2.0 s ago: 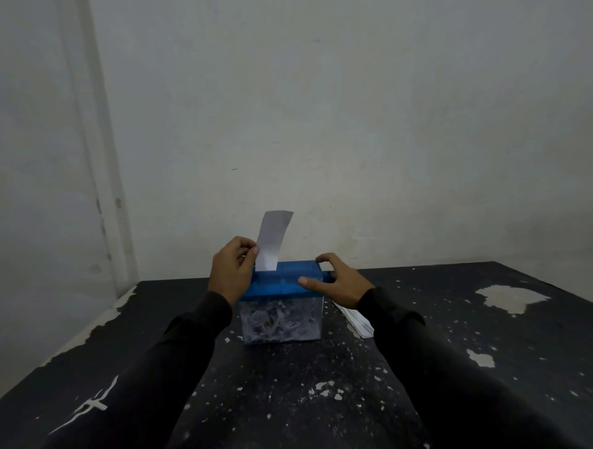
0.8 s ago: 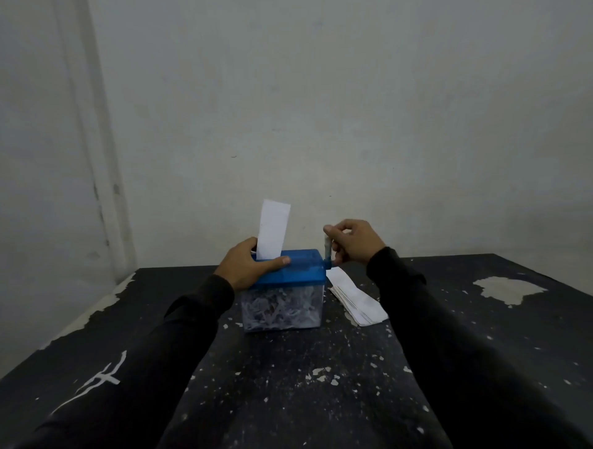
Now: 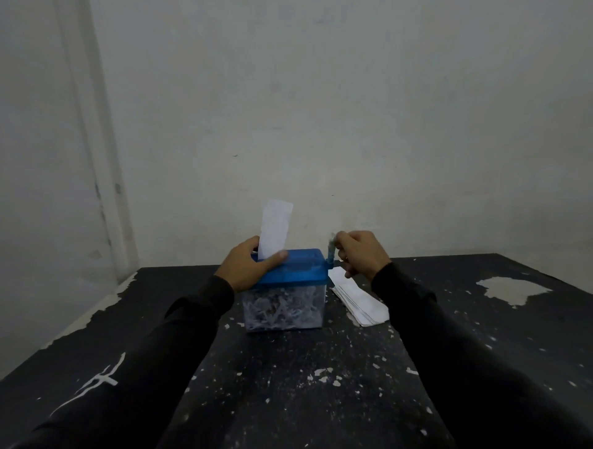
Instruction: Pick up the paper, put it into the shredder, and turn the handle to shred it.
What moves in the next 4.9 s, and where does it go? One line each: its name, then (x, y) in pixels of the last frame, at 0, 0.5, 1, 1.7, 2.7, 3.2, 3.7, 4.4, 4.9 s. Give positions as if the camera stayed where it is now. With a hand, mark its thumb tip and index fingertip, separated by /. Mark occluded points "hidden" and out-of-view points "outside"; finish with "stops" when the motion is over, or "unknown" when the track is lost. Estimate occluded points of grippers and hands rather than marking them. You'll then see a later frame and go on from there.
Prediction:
shredder crank handle: (332, 249) (330, 248) (341, 236) (341, 236) (330, 246) (333, 267) (334, 278) (333, 282) hidden
left hand: (285, 253)/(275, 246) (264, 244)/(262, 253) (268, 233)/(270, 237) (268, 228)/(258, 213) (264, 248)/(252, 230) (266, 248)/(255, 230) (288, 269)/(270, 260) (289, 269)/(272, 259) (263, 244)/(256, 255)
right hand: (336, 238)/(335, 252) (334, 236)/(334, 243) (277, 218)/(285, 201) (282, 237)/(283, 227) (337, 236)/(332, 234) (332, 266)/(327, 276) (342, 271)/(342, 293) (336, 278)/(339, 297) (271, 240)/(281, 248)

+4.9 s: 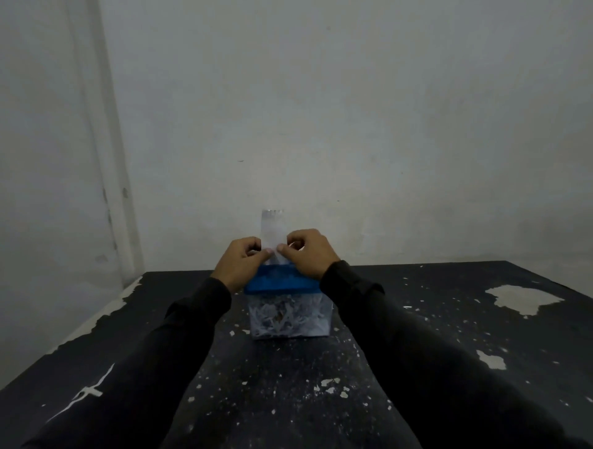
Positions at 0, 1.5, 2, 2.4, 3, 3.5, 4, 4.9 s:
white paper strip: (274, 237) (292, 233) (294, 241) (297, 241) (291, 222) (278, 246) (277, 248) (276, 251)
shredder crank handle: hidden (343, 295) (343, 295) (343, 295) (343, 295) (343, 295) (341, 284) (338, 262)
left hand: (269, 250)/(262, 261) (286, 221)/(289, 218) (288, 221)/(290, 223) (287, 222)/(292, 225) (284, 236)/(276, 215) (273, 255)/(263, 266) (271, 256)/(276, 252) (293, 268)/(279, 259)
right hand: (277, 246)/(287, 254) (290, 219)/(293, 216) (295, 220)/(295, 223) (306, 224)/(303, 224) (298, 235)/(305, 223) (285, 255)/(300, 261) (312, 274)/(319, 256) (337, 250)/(341, 260)

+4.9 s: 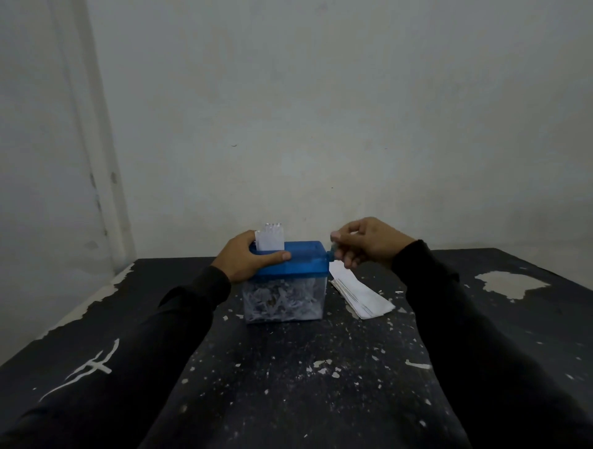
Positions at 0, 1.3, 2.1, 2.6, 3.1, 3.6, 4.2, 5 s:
white paper strip with writing: hidden hidden (359, 290) (367, 275) (323, 214) (272, 199) (265, 210) (274, 215)
shredder crank handle: (333, 248) (332, 239) (336, 279) (336, 279) (336, 279) (336, 279) (336, 279) (338, 270)
left hand: (287, 254)/(273, 246) (285, 257)/(275, 245) (285, 255)/(274, 243) (287, 255)/(275, 243) (295, 226)/(295, 228) (267, 209)/(269, 214) (267, 234)/(268, 230) (269, 239)/(268, 242)
right hand: (331, 237)/(335, 246) (334, 214)/(338, 226) (351, 299)/(372, 297) (366, 279)/(374, 285) (329, 227)/(328, 226) (283, 220)/(285, 227) (299, 240)/(308, 237) (307, 254)/(318, 237)

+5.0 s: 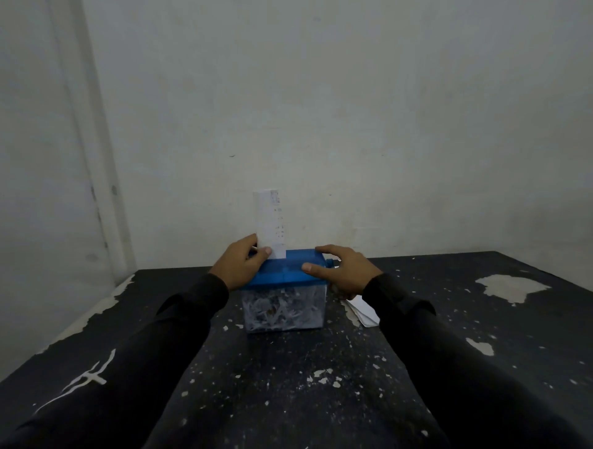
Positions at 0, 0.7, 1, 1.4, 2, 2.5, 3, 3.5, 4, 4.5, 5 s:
white paper strip with writing: (270, 225) (272, 228) (275, 237) (275, 237) (275, 237) (275, 237) (275, 237) (275, 237) (275, 237) (275, 237) hidden
shredder crank handle: (335, 278) (337, 270) (333, 253) (331, 257) (335, 280) (336, 261) (331, 250) (338, 279) (331, 253) (339, 275) (333, 247)
left hand: (268, 248)/(266, 250) (289, 257)/(274, 247) (285, 258)/(273, 247) (291, 265)/(276, 246) (294, 271)/(281, 254) (292, 274)/(278, 250) (295, 267)/(281, 253) (295, 267)/(282, 252) (293, 270)/(278, 253) (291, 269)/(283, 256) (294, 269)/(277, 250)
right hand: (305, 262)/(316, 245) (334, 287)/(330, 260) (330, 237)/(335, 255) (325, 242)/(329, 255) (344, 273)/(344, 294) (342, 251)/(340, 272) (325, 230)/(330, 248) (346, 276)/(341, 294) (325, 233)/(330, 242) (346, 269)/(343, 286) (329, 217)/(340, 236)

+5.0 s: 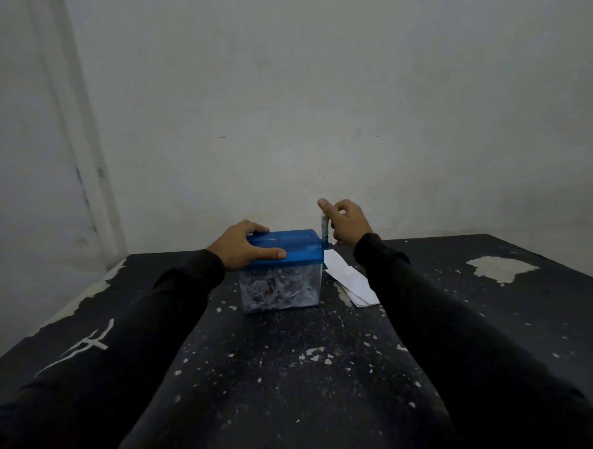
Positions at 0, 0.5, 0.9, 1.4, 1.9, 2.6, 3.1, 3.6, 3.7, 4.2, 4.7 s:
white paper strip: hidden hidden (353, 278) (366, 258) (327, 211) (264, 197) (263, 203) (266, 206) (266, 204) (269, 211) (268, 206)
shredder crank handle: (325, 229) (328, 262) (331, 266) (331, 266) (331, 266) hidden hidden hidden (331, 252) (330, 235) (328, 242)
left hand: (286, 250)/(269, 232) (284, 250)/(269, 231) (284, 250)/(269, 232) (286, 249)/(270, 232) (281, 222)/(273, 216) (261, 224)/(264, 215) (259, 231)/(258, 228) (261, 235)/(254, 225) (263, 234)/(253, 224) (265, 235)/(254, 221) (266, 231)/(268, 233)
right hand: (322, 198)/(333, 218) (329, 259)/(342, 276) (349, 289)/(368, 287) (375, 262)/(378, 275) (332, 217)/(331, 210) (280, 223)/(286, 203) (297, 239)/(311, 231) (299, 248)/(312, 227) (316, 271)/(316, 235) (329, 218)/(332, 238) (324, 227)/(329, 242)

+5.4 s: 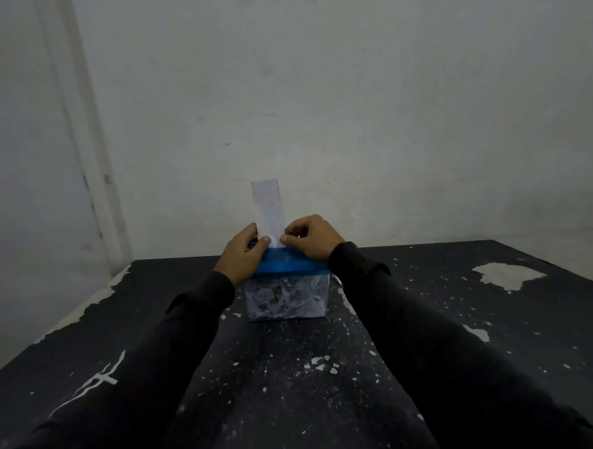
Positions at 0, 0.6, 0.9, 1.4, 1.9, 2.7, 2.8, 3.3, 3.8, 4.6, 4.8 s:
white paper strip: (269, 213) (275, 216) (277, 222) (285, 235) stops
shredder crank handle: hidden hidden hidden (334, 240) (338, 268) (334, 247) (337, 260) (336, 239) (337, 268) (335, 237) (339, 257)
left hand: (269, 237)/(272, 229) (269, 238)/(269, 240) (284, 245)/(273, 238) (287, 249)/(275, 241) (292, 258)/(282, 244) (293, 256)/(280, 246) (291, 255)/(279, 246) (291, 256)/(280, 243) (294, 255)/(280, 242) stops
right hand: (279, 239)/(284, 243) (304, 249)/(321, 239) (302, 251)/(334, 267) (338, 231)/(337, 236) (339, 265)/(339, 282) (334, 235)/(334, 244) (339, 259)/(336, 272) (341, 226)/(340, 244) (339, 261)/(341, 282) (334, 207)/(339, 231) (337, 256)/(341, 272)

